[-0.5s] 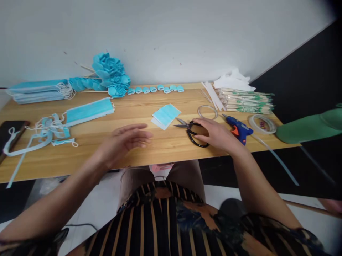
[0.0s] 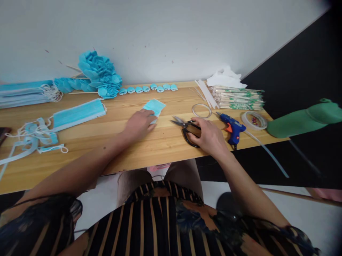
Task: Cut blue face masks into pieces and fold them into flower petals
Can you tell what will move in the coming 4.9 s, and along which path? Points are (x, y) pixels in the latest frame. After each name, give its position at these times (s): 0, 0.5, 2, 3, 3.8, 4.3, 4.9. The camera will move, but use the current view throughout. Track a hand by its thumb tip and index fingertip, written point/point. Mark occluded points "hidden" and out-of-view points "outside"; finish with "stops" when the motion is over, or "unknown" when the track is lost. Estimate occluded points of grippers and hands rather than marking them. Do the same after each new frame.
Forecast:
blue face mask with ear loops: (79, 114) (79, 114) (79, 114) (79, 114) (115, 119) (119, 125) (119, 125)
black-handled scissors: (189, 129) (193, 127) (199, 122) (205, 120) stops
blue cut piece of mask: (154, 107) (154, 107) (154, 107) (151, 102) (151, 103) (151, 103) (153, 97)
left hand: (155, 124)/(158, 121) (171, 125)/(173, 123) unknown
right hand: (191, 132)/(191, 119) (193, 131)/(197, 117) (201, 124)/(201, 120) (165, 100)/(166, 102) (164, 102)/(161, 101) (164, 102)/(162, 101) (166, 95)/(163, 96)

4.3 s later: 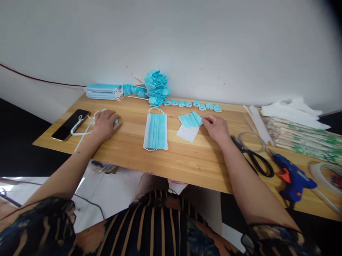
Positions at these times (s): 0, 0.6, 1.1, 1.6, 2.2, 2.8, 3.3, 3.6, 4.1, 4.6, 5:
blue cut piece of mask: (191, 119) (194, 115) (197, 113) (182, 119) (184, 117) (180, 117) (188, 118) (193, 121) stops
left hand: (120, 123)/(119, 120) (152, 131)/(153, 121) (186, 110)/(195, 125) (182, 112)/(185, 107) (180, 108)/(183, 102) (177, 104)/(181, 100) (189, 109)/(192, 110) (193, 115)/(197, 115) (191, 110)/(197, 119) (197, 120)/(200, 119) (196, 119)/(199, 119)
right hand: (203, 121)/(200, 119) (208, 116)/(204, 115) (207, 112)/(203, 105) (195, 126)/(184, 118) (199, 119)/(194, 107) (188, 126)/(188, 128) (195, 119)/(194, 120) (201, 115)/(199, 118) stops

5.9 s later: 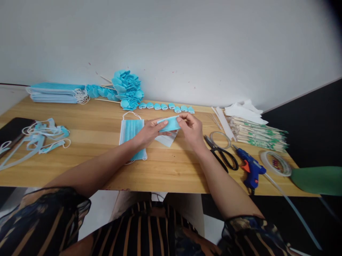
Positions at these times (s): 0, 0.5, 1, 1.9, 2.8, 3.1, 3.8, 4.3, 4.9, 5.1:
left hand: (170, 121)/(175, 122) (170, 124)/(168, 127) (169, 120)/(167, 123) (168, 119)/(165, 122) (170, 122)/(166, 126) (169, 119)/(164, 125) (171, 125)/(169, 126) (170, 121)/(166, 124) (168, 119)/(166, 118) (168, 120)/(165, 123)
right hand: (177, 118)/(177, 120) (172, 123)/(173, 123) (171, 125)/(171, 115) (170, 123)/(172, 121) (179, 117)/(180, 122) (180, 117)/(181, 121) (172, 124)/(172, 125) (172, 126)/(169, 116) (173, 124)/(169, 118) (172, 125)/(168, 121)

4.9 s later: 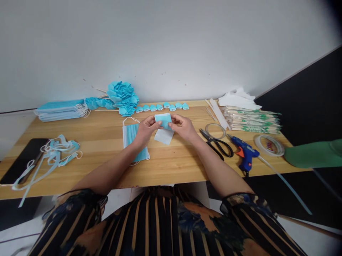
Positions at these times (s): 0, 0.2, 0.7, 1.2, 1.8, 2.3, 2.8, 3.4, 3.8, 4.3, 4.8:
black-handled scissors: (216, 143) (216, 143) (216, 143) (216, 143) (216, 143) (216, 143) (216, 143) (216, 143) (216, 143) (213, 145) (208, 142)
blue cut piece of mask: (164, 121) (162, 122) (164, 123) (163, 123) (164, 121) (168, 126) (165, 127) (161, 123) (159, 123) (157, 120) (149, 114)
left hand: (163, 122)/(161, 119) (163, 122)/(161, 124) (166, 124)/(162, 127) (165, 123)/(162, 124) (162, 121)/(162, 125) (169, 127)/(165, 132) (168, 127)/(165, 131) (165, 123)/(162, 123) (166, 125)/(162, 126) (162, 121)/(159, 121) (154, 111)/(149, 114)
right hand: (168, 124)/(165, 119) (168, 125)/(164, 122) (164, 126)/(167, 125) (168, 119)/(169, 124) (169, 118)/(170, 123) (164, 125)/(165, 125) (164, 125)/(164, 122) (170, 123)/(166, 114) (170, 123)/(164, 111) (216, 146)/(213, 139) (205, 150)/(204, 132)

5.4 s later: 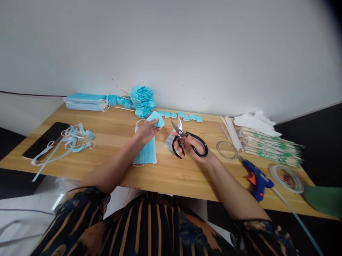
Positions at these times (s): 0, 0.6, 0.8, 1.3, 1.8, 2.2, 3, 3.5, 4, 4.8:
blue cut piece of mask: (156, 119) (157, 121) (157, 121) (163, 125) (163, 124) (163, 124) (162, 124) (163, 124) (164, 126) (165, 126)
left hand: (161, 119)/(157, 120) (163, 119)/(158, 121) (164, 120)/(159, 122) (167, 124)/(165, 125) (167, 123)/(164, 125) (166, 123)/(164, 125) (166, 122)/(163, 125) (167, 124)/(163, 125) (168, 125)/(166, 127) (169, 126)/(169, 127)
right hand: (187, 133)/(170, 135) (183, 137)/(167, 142) (183, 137)/(167, 141) (183, 136)/(169, 141) (185, 135)/(170, 141) (184, 136)/(171, 143) (181, 136)/(171, 143) (183, 137)/(169, 138) (185, 136)/(168, 137) (181, 135)/(171, 130)

